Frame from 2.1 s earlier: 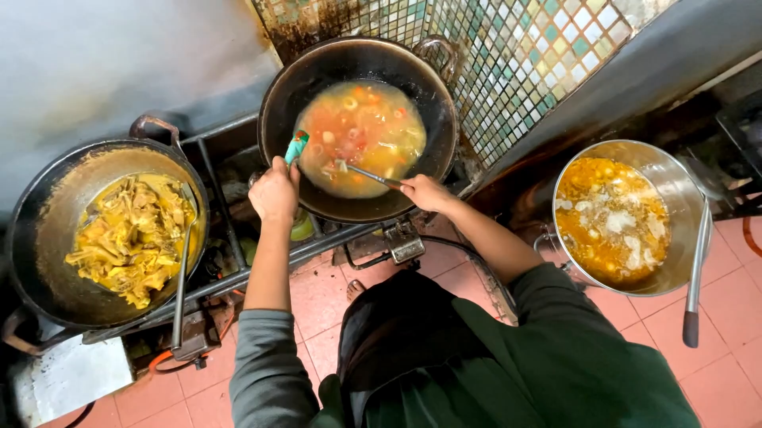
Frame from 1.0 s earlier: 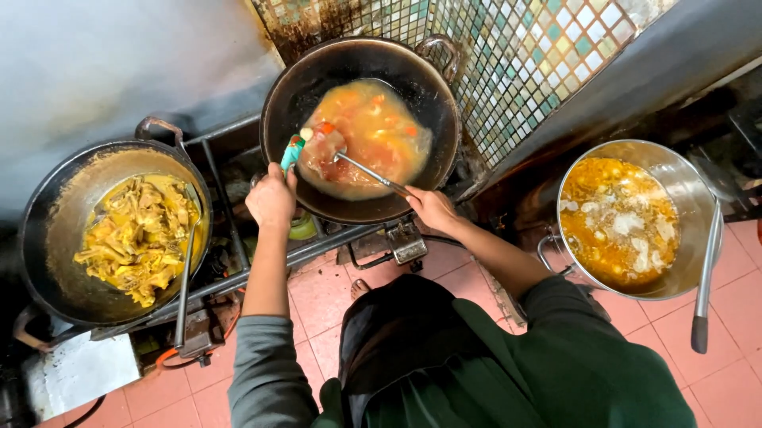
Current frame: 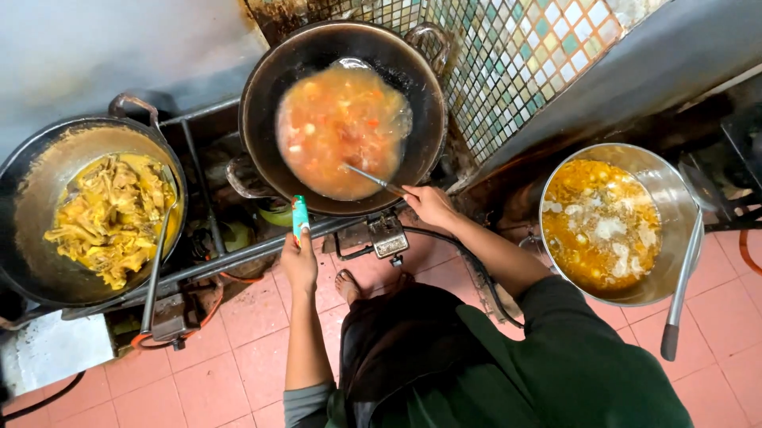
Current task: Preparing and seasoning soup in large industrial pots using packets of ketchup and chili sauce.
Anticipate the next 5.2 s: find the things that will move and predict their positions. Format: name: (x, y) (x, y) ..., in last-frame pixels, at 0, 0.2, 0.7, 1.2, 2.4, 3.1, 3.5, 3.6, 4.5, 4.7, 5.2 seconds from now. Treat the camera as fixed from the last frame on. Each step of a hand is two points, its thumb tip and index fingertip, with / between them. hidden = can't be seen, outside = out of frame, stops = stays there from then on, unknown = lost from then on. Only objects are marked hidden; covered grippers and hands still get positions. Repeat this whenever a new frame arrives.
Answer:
small flattened green sauce packet: (300, 219) (299, 233) (330, 223) (368, 283) (527, 279) (509, 305) (514, 302) (520, 295) (528, 287) (521, 291) (521, 289)
metal ladle with brown wooden handle: (373, 178) (367, 173) (395, 147) (419, 143) stops
long steel spatula with gray grip: (687, 267) (687, 267) (687, 267) (687, 267) (752, 235) (724, 265) (653, 257) (651, 242) (680, 199) (680, 204) (677, 218)
left hand: (304, 228)/(307, 241) (305, 247)/(309, 260) (333, 238)/(336, 251) (367, 294)/(363, 308) (528, 283)/(530, 297) (510, 306)/(514, 320) (516, 303)/(517, 317) (522, 298)/(523, 313) stops
right hand: (405, 196)/(403, 185) (404, 197)/(402, 185) (436, 180)/(422, 162) (525, 279)/(537, 263) (752, 297)/outside (750, 279)/(751, 278) (668, 284)/(671, 278) (663, 280)/(666, 276) (693, 216)/(693, 208) (651, 217)/(648, 217) (657, 230)/(655, 228)

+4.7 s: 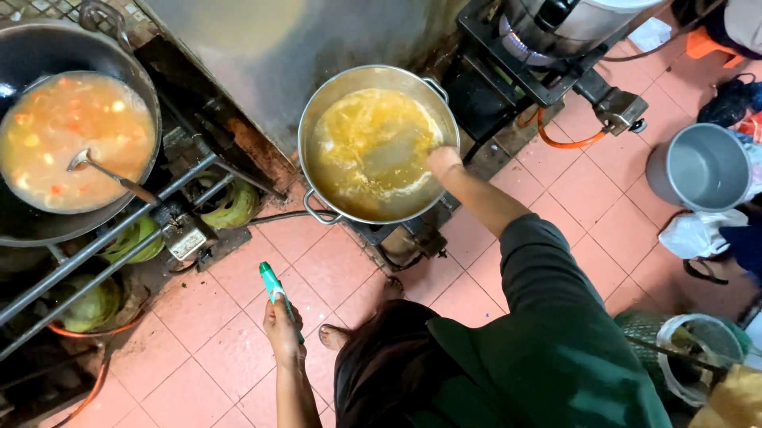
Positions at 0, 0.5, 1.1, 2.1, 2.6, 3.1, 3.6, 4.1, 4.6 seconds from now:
small flattened green sauce packet: (274, 289) (274, 287) (286, 277) (298, 282) (318, 275) (287, 275) (284, 268) (363, 264) (556, 300)
long steel spatula with gray grip: (431, 143) (429, 157) (426, 174) (435, 162) (425, 162) (420, 137) (429, 134) (438, 141) (438, 141)
left hand: (277, 294)/(286, 304) (278, 292)/(287, 303) (288, 283)/(294, 297) (300, 286)/(306, 299) (319, 280)/(322, 295) (288, 283)/(290, 297) (282, 276)/(278, 292) (359, 271)/(362, 273) (546, 306)/(542, 306)
right hand: (436, 158)/(436, 158) (435, 170)/(436, 169) (462, 189)/(456, 176) (497, 214)/(498, 198) (459, 213)/(464, 198) (446, 200)/(450, 181) (456, 203)/(458, 175) (434, 252)/(451, 235) (540, 321)/(547, 314)

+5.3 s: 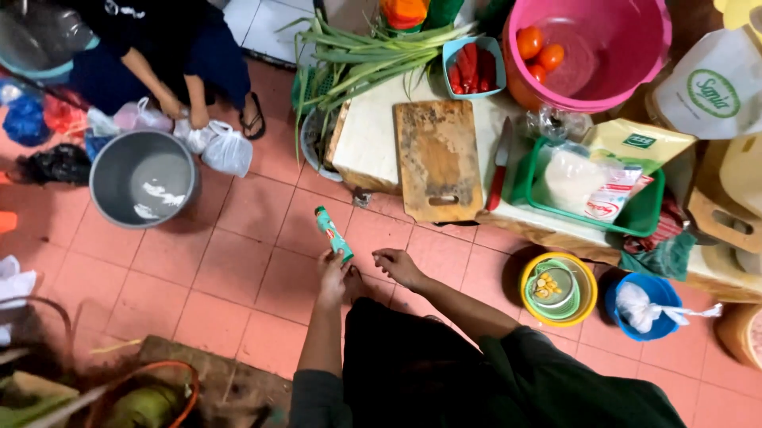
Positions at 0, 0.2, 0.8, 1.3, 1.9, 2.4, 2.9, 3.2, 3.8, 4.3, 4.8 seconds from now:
small flattened green sauce packet: (333, 234) (322, 187) hidden hidden hidden hidden hidden hidden hidden hidden hidden
green Del Monte ketchup pouch: hidden hidden outside outside outside outside outside outside (507, 78) (495, 66) (490, 68)
kitchen knife with red handle: (500, 163) (500, 163) (500, 163) (500, 163) (513, 140) (515, 135) (508, 144) (511, 131) (514, 135) (485, 70) (480, 57)
left hand: (342, 249)/(334, 246) (327, 203)/(320, 202) (386, 0)/outside outside outside outside outside outside (515, 51)/(533, 44) (482, 30)/(491, 23) (478, 29)/(485, 24)
right hand: (376, 256)/(372, 253) (380, 245)/(377, 241) (474, 161)/(478, 149) (493, 188)/(499, 172) (499, 173)/(505, 156) (499, 170)/(508, 152) (498, 170)/(510, 154) (488, 164)/(524, 143) (481, 160)/(509, 150) (457, 121)/(489, 89) (445, 113)/(479, 79)

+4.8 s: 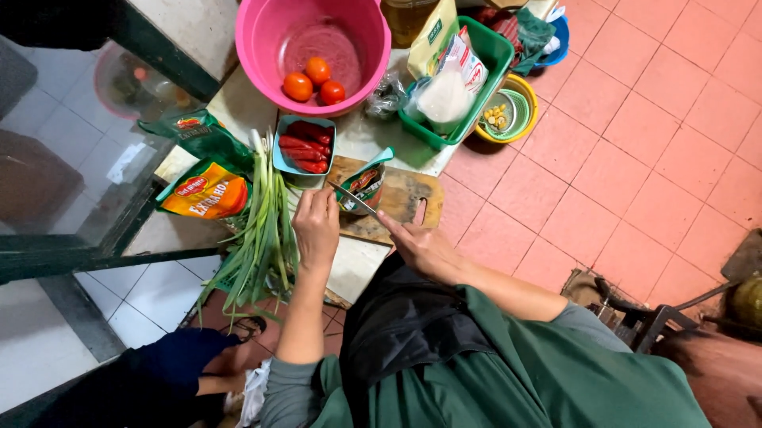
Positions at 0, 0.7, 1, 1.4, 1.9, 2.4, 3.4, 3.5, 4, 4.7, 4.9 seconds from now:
green Del Monte ketchup pouch: (362, 187) (360, 190) (362, 185) (362, 185) (366, 201) (460, 198) outside outside outside outside outside
kitchen knife with red handle: (357, 201) (356, 219) (336, 236) (412, 170) (429, 218) hidden hidden hidden hidden hidden hidden
left hand: (333, 196)/(331, 189) (328, 197)/(325, 193) (309, 192)/(306, 189) (314, 241)/(313, 238) (349, 231)/(330, 211) (443, 225)/(439, 193) outside outside outside outside outside
right hand: (397, 244)/(382, 212) (382, 248)/(367, 216) (367, 260)/(347, 236) (424, 198)/(415, 179) (379, 188)/(372, 179) (527, 177)/(559, 152) outside outside outside outside outside

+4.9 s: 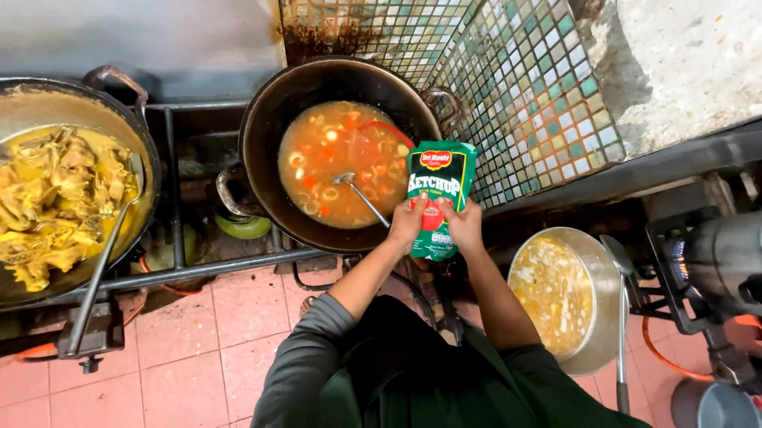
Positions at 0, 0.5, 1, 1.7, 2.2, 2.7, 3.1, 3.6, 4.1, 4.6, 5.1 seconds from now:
green Del Monte ketchup pouch: (437, 197) (456, 224) (414, 199) (378, 201) (390, 191) (437, 192) (427, 183) (418, 176) (423, 188) (431, 184) (440, 180)
left hand: (424, 193)/(432, 207) (444, 220)/(452, 231) (403, 199)/(413, 210) (370, 194)/(373, 187) (385, 180)/(387, 180) (436, 178)/(438, 177) (424, 192)/(425, 190) (404, 175)/(414, 178) (417, 167)/(423, 172) (424, 161)/(429, 164) (413, 153)/(437, 155)
right hand: (439, 200)/(439, 196) (459, 226)/(460, 223) (417, 203)/(415, 198) (388, 187)/(382, 190) (389, 175)/(389, 179) (440, 172)/(441, 182) (439, 171)/(432, 178) (422, 176)/(419, 177) (419, 173)/(420, 168) (426, 166)/(426, 164) (441, 159)/(442, 161)

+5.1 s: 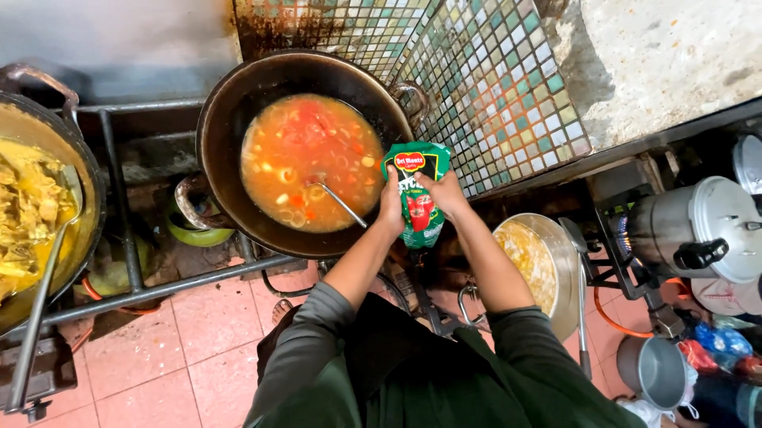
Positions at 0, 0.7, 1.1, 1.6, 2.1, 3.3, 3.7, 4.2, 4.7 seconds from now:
metal ladle with brown wooden handle: (346, 208) (346, 208) (346, 208) (346, 208) (346, 208) (343, 205) (381, 190) (324, 222) (383, 168)
green Del Monte ketchup pouch: (418, 191) (423, 204) (421, 202) (419, 204) (412, 208) (219, 244) (167, 349) (153, 380) (167, 366)
left hand: (389, 167)/(413, 167) (411, 182)/(414, 178) (409, 180)/(410, 176) (401, 182)/(407, 179) (383, 183)/(394, 180) (238, 259)/(228, 257) (179, 361)/(175, 355) (169, 393)/(161, 386) (180, 378)/(172, 374)
right hand: (418, 172)/(419, 173) (423, 188)/(425, 179) (416, 180)/(417, 175) (408, 184)/(412, 175) (389, 179)/(397, 177) (371, 244)/(369, 232) (407, 231)/(412, 213) (359, 249)/(356, 247) (408, 217)/(411, 198)

